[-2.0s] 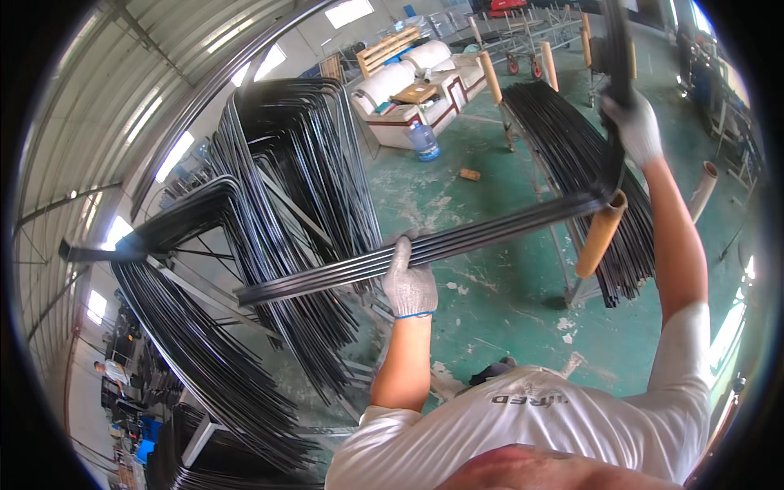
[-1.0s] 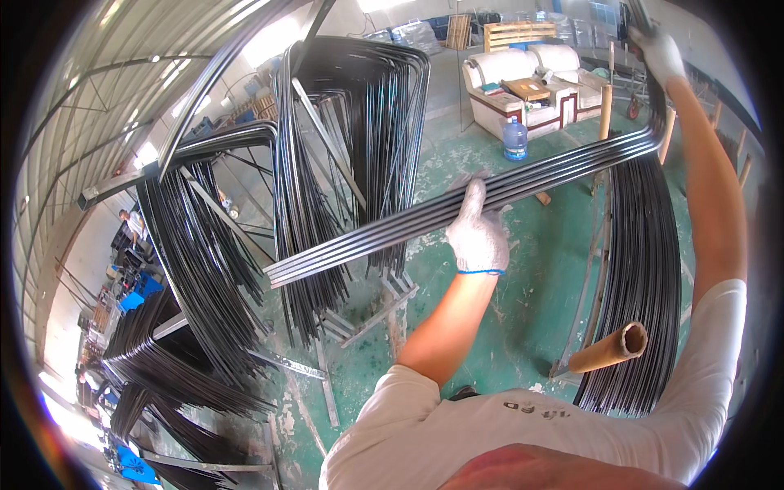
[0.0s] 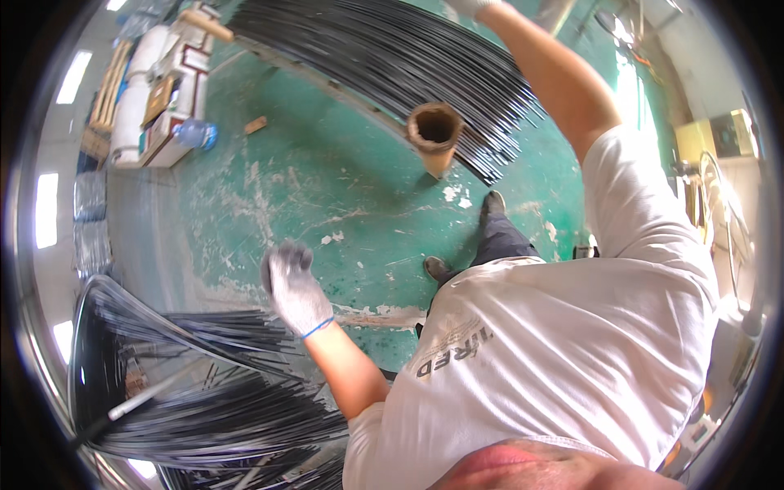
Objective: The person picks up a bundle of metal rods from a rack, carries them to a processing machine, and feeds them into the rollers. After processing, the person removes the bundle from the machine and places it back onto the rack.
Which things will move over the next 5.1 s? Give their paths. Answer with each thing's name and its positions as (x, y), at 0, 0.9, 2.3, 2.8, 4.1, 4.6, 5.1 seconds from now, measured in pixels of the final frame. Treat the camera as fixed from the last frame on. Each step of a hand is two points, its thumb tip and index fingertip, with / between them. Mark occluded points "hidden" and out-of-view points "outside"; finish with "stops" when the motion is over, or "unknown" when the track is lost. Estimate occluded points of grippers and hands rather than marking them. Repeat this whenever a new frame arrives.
bundle of black metal rods: hidden hidden (454, 73) (509, 106) (651, 367) (670, 404) (678, 400)
left hand: (272, 262)/(272, 251) (426, 73)/(423, 75) (429, 74)/(427, 76) (548, 135)/(540, 130) (708, 275)/(706, 282) (720, 337)/(716, 344) (735, 257)/(732, 266)
right hand: outside (509, 108)/(509, 108) (493, 94)/(492, 100) (572, 182)/(580, 186) (612, 417)/(612, 421) (637, 439)/(641, 437) (651, 446)/(648, 441)

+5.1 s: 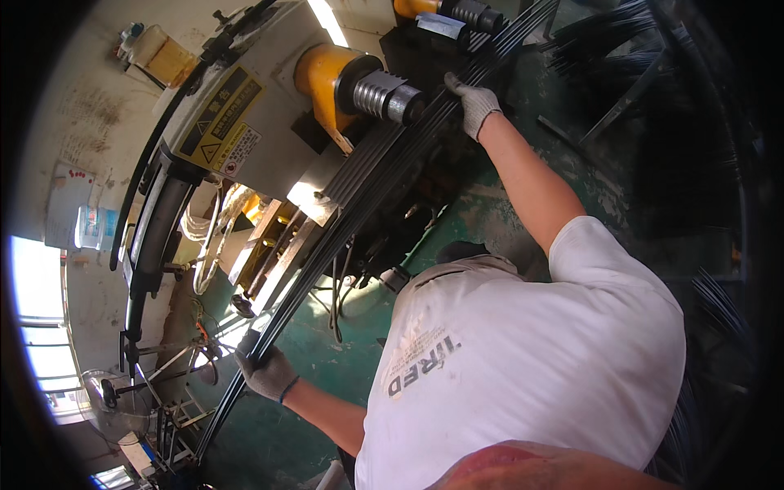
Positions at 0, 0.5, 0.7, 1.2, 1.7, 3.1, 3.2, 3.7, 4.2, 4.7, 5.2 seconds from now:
bundle of black metal rods: (386, 175) (375, 155) (373, 157) (372, 163) (374, 167) (329, 219) (330, 219) (352, 201) (419, 175) (419, 175) (413, 113)
left hand: (240, 353)/(244, 341) (259, 285)/(269, 273) (259, 293)/(264, 281) (292, 247)/(300, 233) (262, 295)/(262, 284) (228, 397)/(227, 389) (226, 396)/(223, 389) (224, 395)/(221, 385) (248, 387)/(254, 372) (391, 257)/(384, 250) (366, 251)/(358, 246)
right hand: (449, 77)/(448, 85) (426, 72)/(426, 75) (416, 72)/(420, 73) (420, 102)/(415, 90) (425, 108)/(413, 96) (487, 167)/(488, 175) (481, 166)/(485, 173) (503, 180)/(508, 184) (487, 179)/(491, 186) (473, 163)/(477, 164) (432, 87)/(421, 92)

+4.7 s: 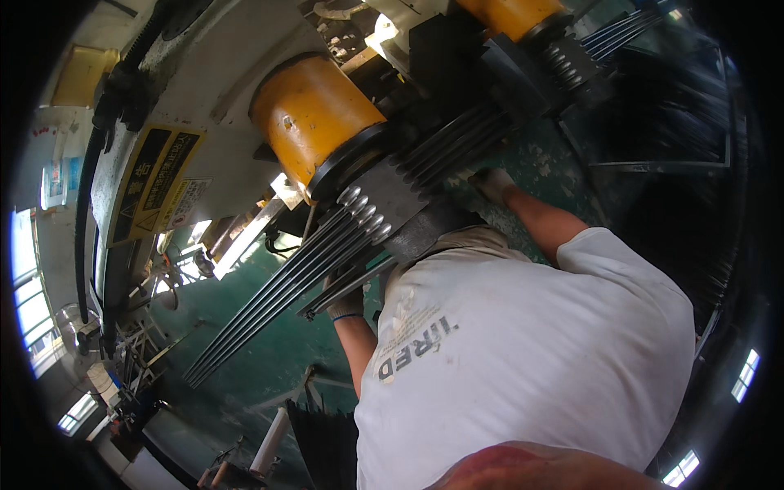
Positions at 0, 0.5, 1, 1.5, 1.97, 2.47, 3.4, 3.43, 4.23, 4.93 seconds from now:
bundle of black metal rods: (431, 159) (426, 116) (411, 120) (403, 127) (405, 142) (418, 148) (426, 151) (425, 151) (425, 158) (433, 173)
left hand: (358, 270)/(352, 260) (333, 269)/(326, 260) (241, 331)/(239, 311) (203, 352)/(202, 323) (100, 401)/(77, 376) unknown
right hand: (475, 183)/(479, 182) (463, 135)/(445, 125) (458, 88)/(434, 79) (453, 93)/(442, 99) (448, 96)/(438, 99) (448, 98)/(439, 99) (445, 99)/(436, 99) (445, 99)/(437, 99) (439, 103)/(433, 101) (436, 112)/(434, 106)

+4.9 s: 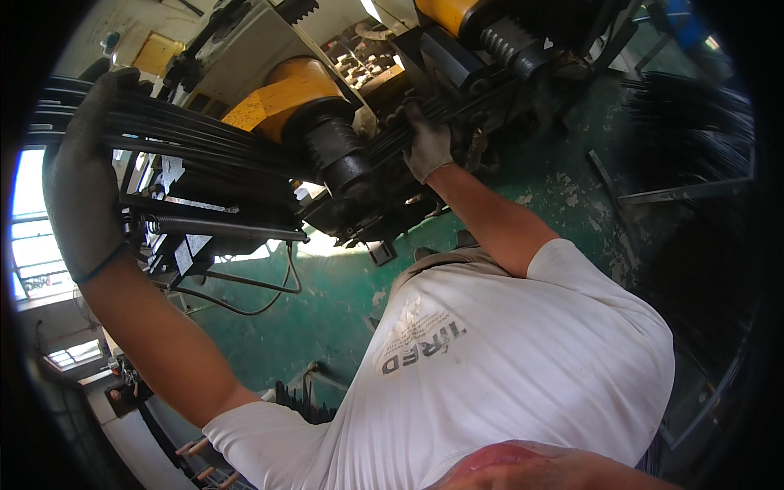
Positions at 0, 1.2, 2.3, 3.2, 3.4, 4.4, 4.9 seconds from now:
bundle of black metal rods: (386, 145) (345, 328) outside outside outside hidden hidden
left hand: (107, 119)/(119, 71) (132, 307)/(128, 284) outside outside outside outside outside
right hand: (410, 106)/(409, 102) (458, 183)/(457, 157) (265, 472)/(268, 467) outside outside (339, 424)/(322, 417) (326, 423)/(327, 417)

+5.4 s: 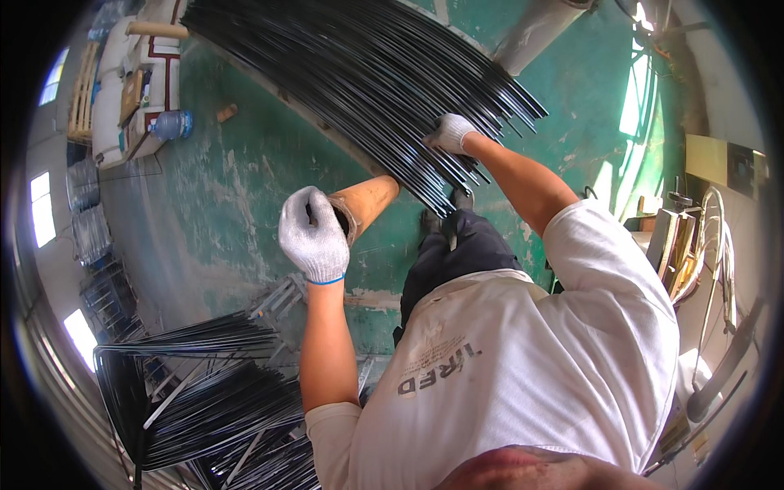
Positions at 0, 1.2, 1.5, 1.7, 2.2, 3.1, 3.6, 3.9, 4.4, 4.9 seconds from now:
bundle of black metal rods: (380, 108) (439, 222) (500, 280) (548, 301) (598, 354) (617, 368) (611, 364) (609, 370) (606, 365) (611, 358)
left hand: (317, 194)/(316, 192) (437, 215)/(439, 225) (529, 270)/(540, 275) (622, 356)/(620, 358) (683, 368)/(681, 371) (676, 347)/(669, 355) (655, 375)/(652, 378) (679, 338)/(677, 342) (670, 359)/(668, 362) (694, 283)/(694, 289)
right hand: (426, 141)/(438, 138) (541, 380)/(542, 385) (550, 410)/(552, 410) (549, 422)/(551, 422) (567, 453)/(569, 449) (594, 450)/(591, 442) (594, 436)/(599, 438) (590, 438)/(593, 442) (589, 435)/(591, 441) (567, 439)/(570, 430)

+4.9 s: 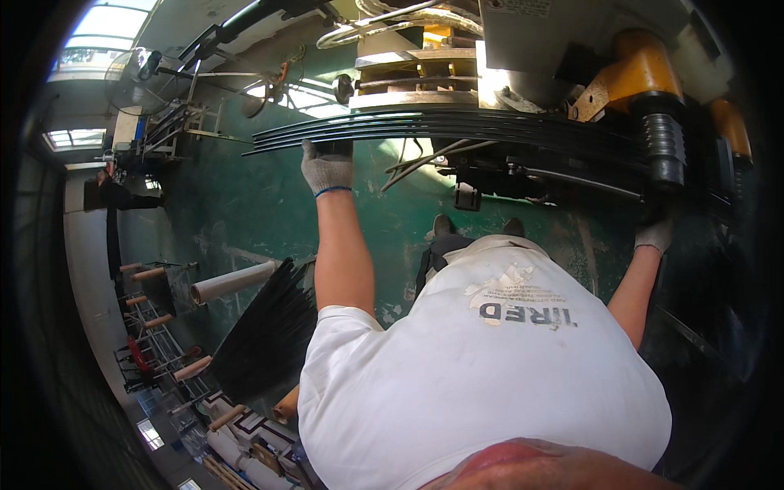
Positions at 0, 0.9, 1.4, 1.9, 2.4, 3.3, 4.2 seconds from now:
bundle of black metal rods: (551, 130) (500, 123) (542, 132) (570, 141) (604, 186) (662, 146) (644, 134)
left hand: (303, 142)/(317, 126) (248, 145)/(260, 137) (263, 144)/(260, 131) (247, 155)/(261, 142) (469, 188)/(468, 177) (451, 148)/(464, 151) (422, 28)/(436, 21)
right hand: (670, 204)/(661, 193) (603, 248)/(595, 255) (592, 262)/(586, 263) (590, 241)/(583, 246) (612, 237)/(613, 247) (691, 183)/(680, 164) (688, 143)/(683, 136)

